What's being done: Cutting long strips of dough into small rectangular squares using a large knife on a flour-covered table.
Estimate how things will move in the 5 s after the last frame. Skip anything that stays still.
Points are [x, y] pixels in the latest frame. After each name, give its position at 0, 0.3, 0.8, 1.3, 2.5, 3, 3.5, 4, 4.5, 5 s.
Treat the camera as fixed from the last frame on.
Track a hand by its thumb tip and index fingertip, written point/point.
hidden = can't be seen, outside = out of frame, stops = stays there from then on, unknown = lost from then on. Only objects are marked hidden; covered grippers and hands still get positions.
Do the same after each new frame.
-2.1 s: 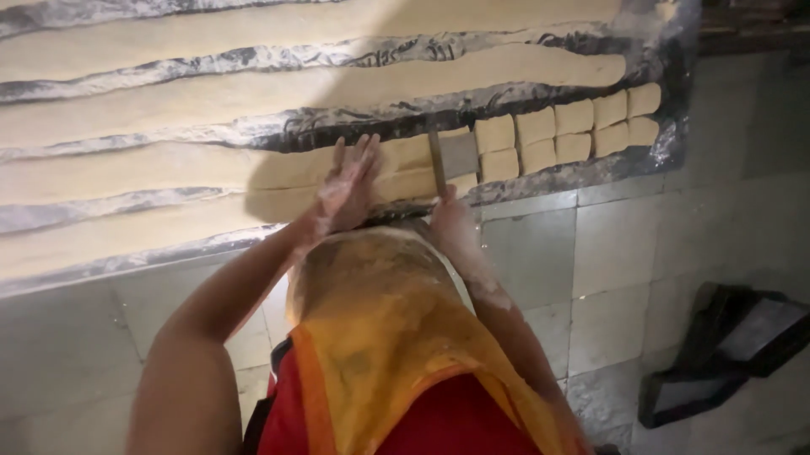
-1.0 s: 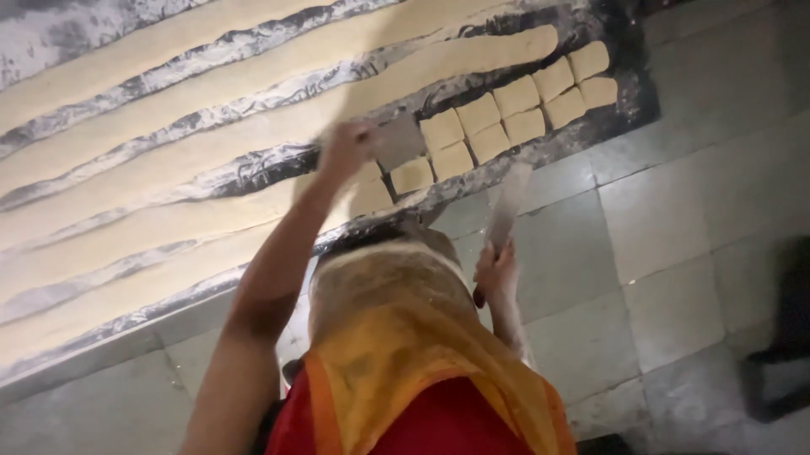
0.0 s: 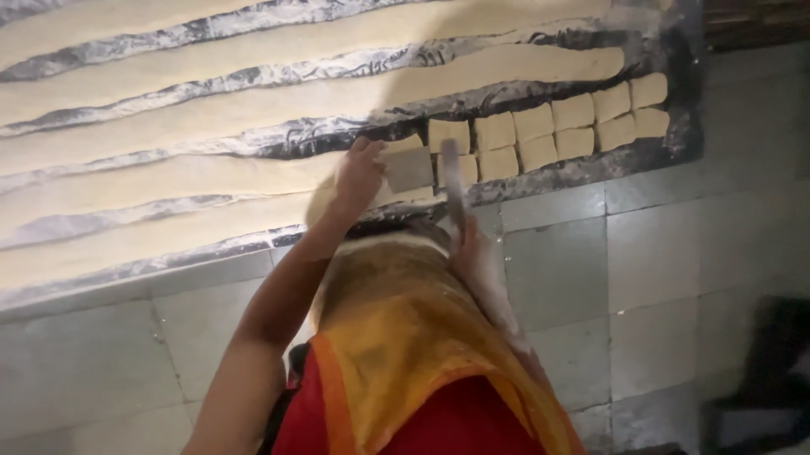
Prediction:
long knife: [453, 192] [398, 174] [391, 173] [392, 172] [505, 234] [396, 187] [424, 256] [415, 250] [356, 188] [339, 180]
square metal cutting template: [409, 169] [412, 168] [412, 168] [412, 168] [364, 165] [293, 171] [324, 170] [365, 173] stops
left hand: [382, 163]/[387, 149] [371, 182]/[349, 139] [353, 190]/[347, 146] [350, 196]/[346, 149] [357, 152]/[361, 145] [272, 164]/[284, 148] [314, 154]/[319, 143] [356, 160]/[360, 151] [275, 154]/[269, 139] [161, 167]/[152, 153]
right hand: [456, 229]/[463, 220] [408, 218]/[414, 208] [382, 211]/[400, 199] [391, 208]/[403, 195] [488, 254]/[499, 248] [404, 225]/[408, 219] [430, 292]/[435, 281] [407, 280]/[417, 277] [354, 237]/[372, 222] [309, 237]/[347, 208]

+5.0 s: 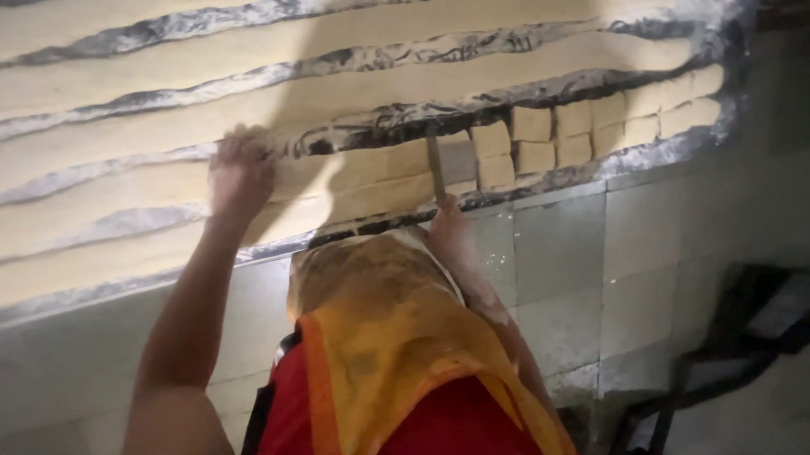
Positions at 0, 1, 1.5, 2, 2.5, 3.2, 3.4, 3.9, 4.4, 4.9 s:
long knife: [437, 171] [440, 172] [440, 171] [440, 173] [443, 170] [435, 170] [433, 164] [471, 180] [536, 217] [443, 199]
square metal cutting template: [457, 162] [457, 162] [457, 162] [457, 162] [457, 162] [457, 162] [457, 162] [457, 162] [450, 138] [359, 141]
left hand: [272, 160]/[263, 145] [338, 161]/[339, 160] [343, 158]/[344, 158] [314, 130]/[315, 134] [352, 175]/[355, 143] [369, 201]/[355, 145] [368, 197]/[357, 145] [433, 172]/[435, 136] [443, 132]/[441, 119] [345, 136]/[344, 118]
right hand: [408, 228]/[443, 199] [431, 217]/[450, 203] [442, 211]/[450, 198] [441, 213]/[452, 202] [443, 214]/[448, 204] [439, 208]/[443, 202] [435, 210]/[448, 187] [464, 215]/[471, 215] [518, 241]/[532, 234] [454, 235]/[456, 234]

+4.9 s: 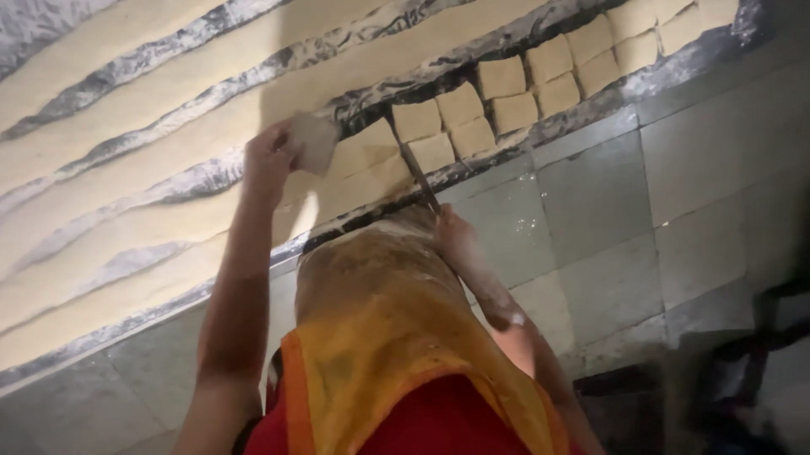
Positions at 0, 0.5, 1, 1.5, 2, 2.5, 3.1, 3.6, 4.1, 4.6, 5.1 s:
long knife: [421, 181] [455, 226] [465, 220] [417, 188] [360, 172] [365, 168] [371, 172] [374, 155] [386, 167] [315, 196] [370, 216]
square metal cutting template: [313, 143] [380, 149] [383, 148] [373, 151] stops
left hand: [295, 141]/[292, 122] [367, 145]/[369, 128] [370, 150]/[372, 125] [365, 199]/[350, 139] [319, 217]/[294, 157] [318, 214]/[292, 160] [210, 212]/[172, 189] [120, 259]/[87, 243] [155, 268]/[116, 245] [11, 306]/outside [101, 294]/[34, 260]
right hand: [439, 216]/[443, 214] [469, 260]/[468, 256] [469, 251]/[474, 246] [427, 227]/[434, 220] [373, 212]/[378, 200] [377, 206]/[383, 201] [378, 209]/[392, 194] [393, 208]/[397, 185] [389, 212]/[401, 199] [317, 234]/[331, 226] [361, 254]/[370, 250]

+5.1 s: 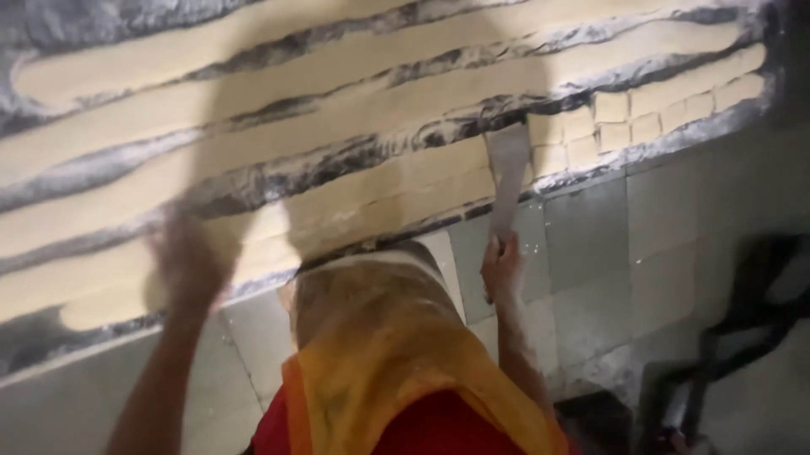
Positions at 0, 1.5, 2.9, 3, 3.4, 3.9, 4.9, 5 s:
long knife: [505, 205] [496, 174] [492, 216] [479, 197] [456, 170] [449, 168] [549, 198] [552, 207]
square metal cutting template: [508, 147] [369, 168] [473, 167] stops
left hand: [243, 251]/[189, 208] [354, 161]/[351, 151] [441, 164]/[448, 141] [432, 171]/[432, 137] [433, 198]/[430, 152] [436, 197]/[430, 152] [478, 167]/[483, 147] [460, 157]/[463, 142]
right hand: [495, 238]/[497, 237] [505, 223]/[504, 213] [497, 254]/[500, 247] [485, 240]/[488, 229] [466, 207]/[464, 195] [458, 207]/[465, 191] [525, 231]/[530, 227] [528, 238]/[533, 235]

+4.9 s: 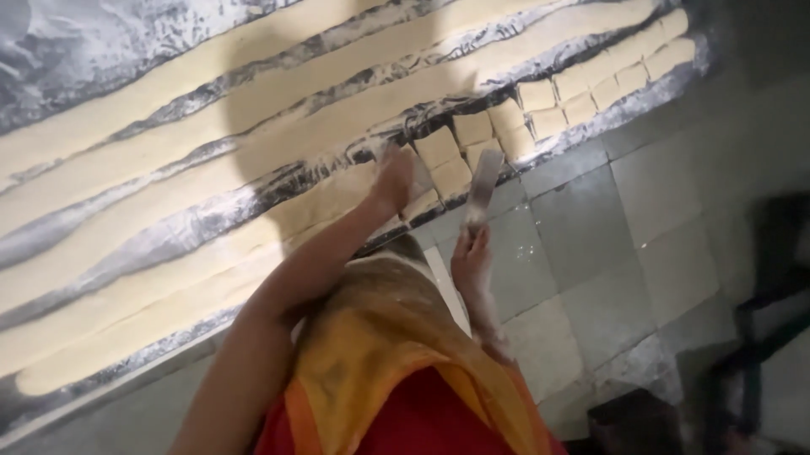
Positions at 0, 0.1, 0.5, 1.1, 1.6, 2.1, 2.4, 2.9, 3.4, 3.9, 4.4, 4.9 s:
long knife: [481, 196] [486, 204] [465, 231] [426, 230] [354, 209] [352, 204] [351, 202] [389, 204] [440, 235] [386, 243] [373, 244] [416, 308]
square metal cutting template: [414, 176] [413, 178] [375, 193] [376, 198] [374, 196] [374, 196] [374, 196] [374, 196] [381, 189] [310, 181] [287, 192] [342, 217]
left hand: [416, 178]/[416, 158] [401, 172]/[401, 157] [375, 185]/[375, 168] [361, 188]/[361, 174] [322, 201]/[321, 192] [321, 226]/[310, 190] [317, 231]/[306, 190] [340, 218]/[329, 185] [378, 200]/[365, 173] [301, 178]/[300, 168] [265, 201]/[268, 178] [329, 207]/[333, 195]
right hand: [463, 232]/[470, 227] [468, 238]/[475, 235] [458, 260]/[462, 256] [423, 263]/[432, 256] [365, 247]/[375, 237] [350, 258]/[368, 237] [362, 241]/[372, 233] [381, 252]/[385, 237] [437, 272]/[440, 268] [405, 282]/[409, 276] [385, 283]/[391, 283] [419, 346]/[426, 343]

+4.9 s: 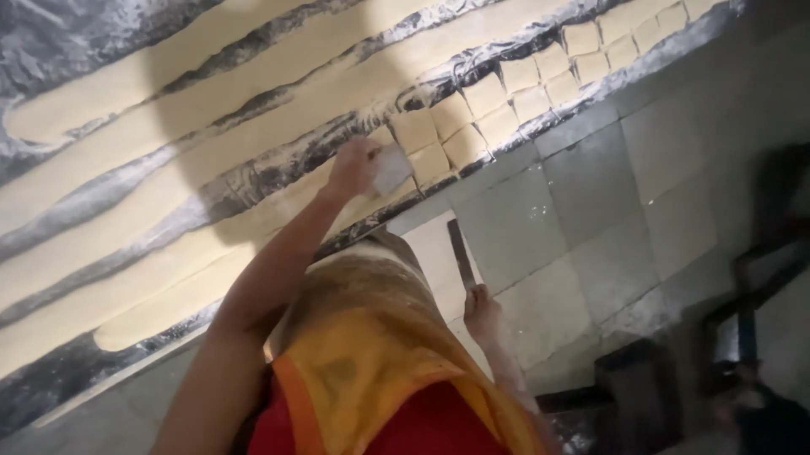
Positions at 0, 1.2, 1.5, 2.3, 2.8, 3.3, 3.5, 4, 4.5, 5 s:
long knife: [462, 258] [368, 182] [366, 181] [374, 185] [387, 213] [445, 260] [450, 254] [441, 249] [409, 233] [339, 204]
square metal cutting template: [390, 169] [382, 162] [382, 162] [382, 162] [382, 162] [392, 161] [390, 164] [340, 189] [348, 185] [340, 187]
left hand: [377, 160]/[381, 147] [336, 194]/[323, 162] [336, 196]/[323, 163] [339, 191]/[322, 155] [341, 193]/[325, 155] [389, 165]/[381, 131] [389, 152]/[377, 143] [331, 178]/[330, 164] [341, 169]/[340, 163] [294, 177]/[290, 169]
right hand: [468, 293]/[473, 290] [378, 220]/[386, 209] [370, 224]/[384, 216] [376, 234]/[392, 226] [404, 260]/[412, 250] [451, 297]/[454, 297] [450, 289]/[454, 289] [443, 284]/[447, 283] [420, 272]/[425, 269] [354, 248]/[361, 242]

